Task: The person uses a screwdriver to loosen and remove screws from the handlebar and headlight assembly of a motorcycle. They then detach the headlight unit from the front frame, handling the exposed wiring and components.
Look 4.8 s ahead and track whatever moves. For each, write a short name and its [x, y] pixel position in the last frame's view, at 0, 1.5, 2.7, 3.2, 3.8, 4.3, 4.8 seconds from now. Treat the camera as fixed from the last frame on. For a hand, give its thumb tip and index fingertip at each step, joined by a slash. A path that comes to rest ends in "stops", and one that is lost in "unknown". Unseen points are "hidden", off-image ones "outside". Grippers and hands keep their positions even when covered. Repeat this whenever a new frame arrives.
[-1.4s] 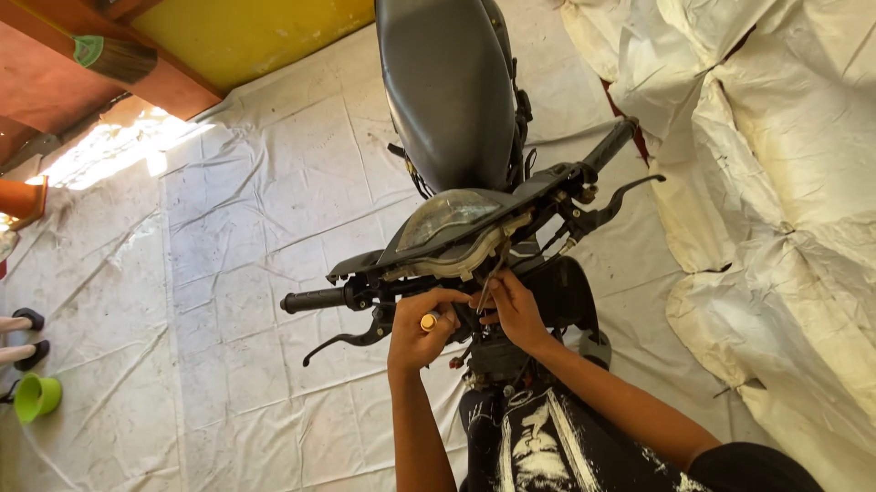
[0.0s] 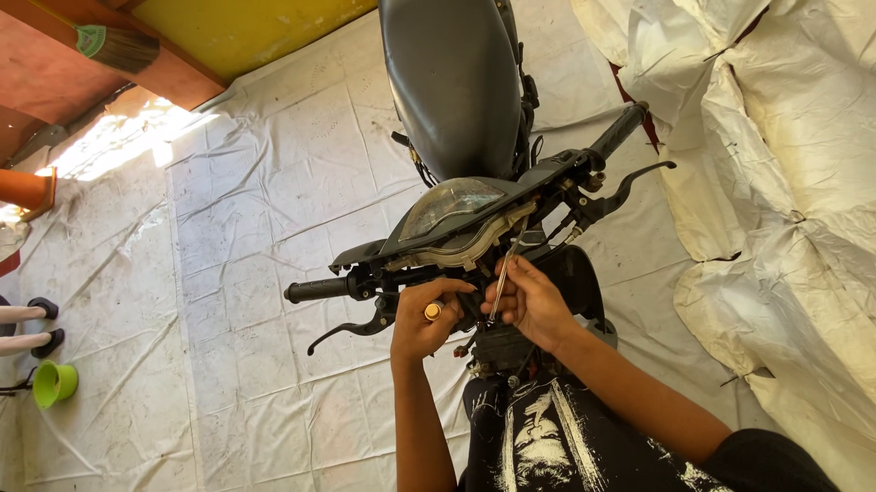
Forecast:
silver wrench: [501, 284] [499, 259] [535, 221] [539, 226] [541, 227] [563, 211] [546, 213]
left hand: [454, 308]/[470, 293] [452, 301]/[470, 286] [454, 292]/[466, 284] [435, 293]/[469, 282] stops
right hand: [513, 260]/[502, 269] [502, 272]/[492, 283] [545, 212]/[554, 210] [543, 217]/[547, 218] [544, 219]/[550, 220] [577, 202]/[582, 202] [560, 204]/[570, 205]

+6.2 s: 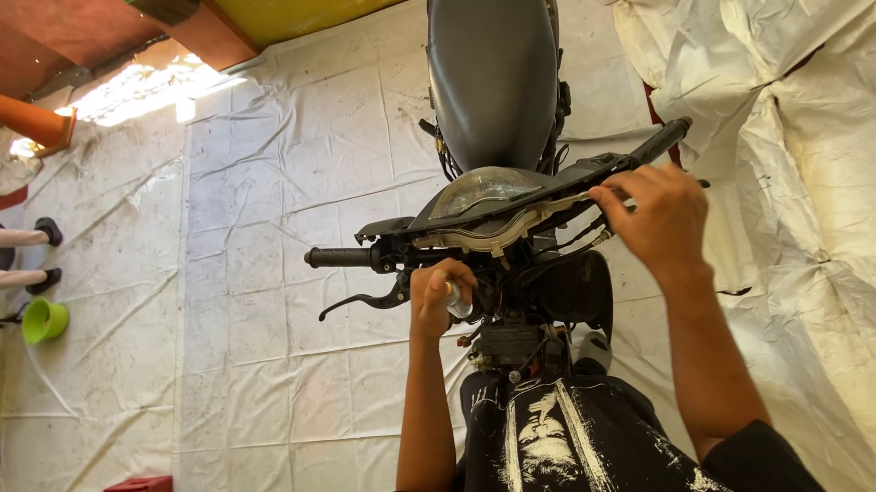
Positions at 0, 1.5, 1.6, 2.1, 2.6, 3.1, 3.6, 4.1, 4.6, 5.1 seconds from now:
yellow-capped screwdriver: [456, 299] [437, 284] [434, 284] [421, 283] [422, 280] [416, 279] [407, 275] hidden hidden hidden
silver wrench: [578, 200] [524, 232] [531, 224] [525, 236] [512, 240] [511, 238] [504, 243] [491, 243] [498, 240] [497, 234]
left hand: [440, 277]/[476, 286] [431, 260]/[463, 275] [429, 260]/[460, 275] [415, 260]/[447, 274] [415, 259]/[446, 273] [410, 255]/[443, 269] [399, 253]/[433, 269] stops
right hand: [597, 189]/[612, 189] [530, 231]/[543, 237] [537, 225]/[550, 225] [535, 236]/[543, 239] [517, 239]/[526, 244] [525, 243]/[529, 260] [517, 248]/[523, 263] [497, 243]/[504, 259] [509, 249]/[514, 263] [508, 239]/[514, 254]

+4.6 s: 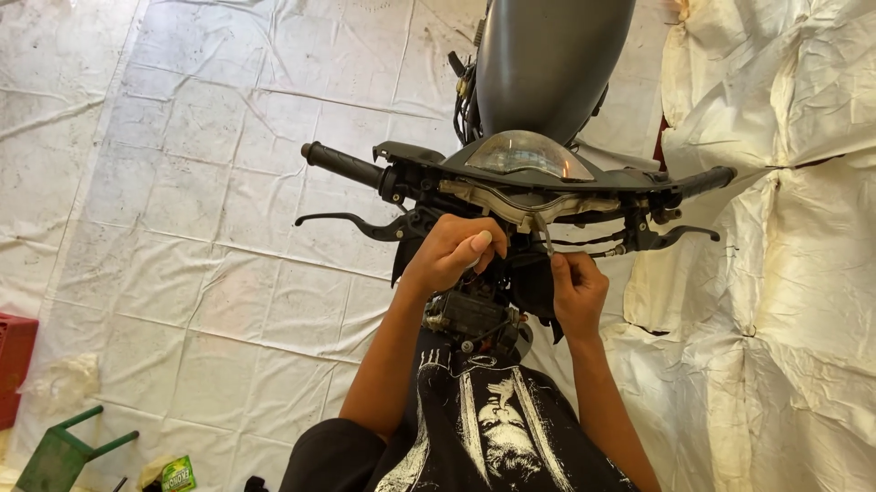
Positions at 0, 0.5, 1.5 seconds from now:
right hand: [556, 253]/[550, 267] [562, 243]/[556, 259] [570, 248]/[575, 264]

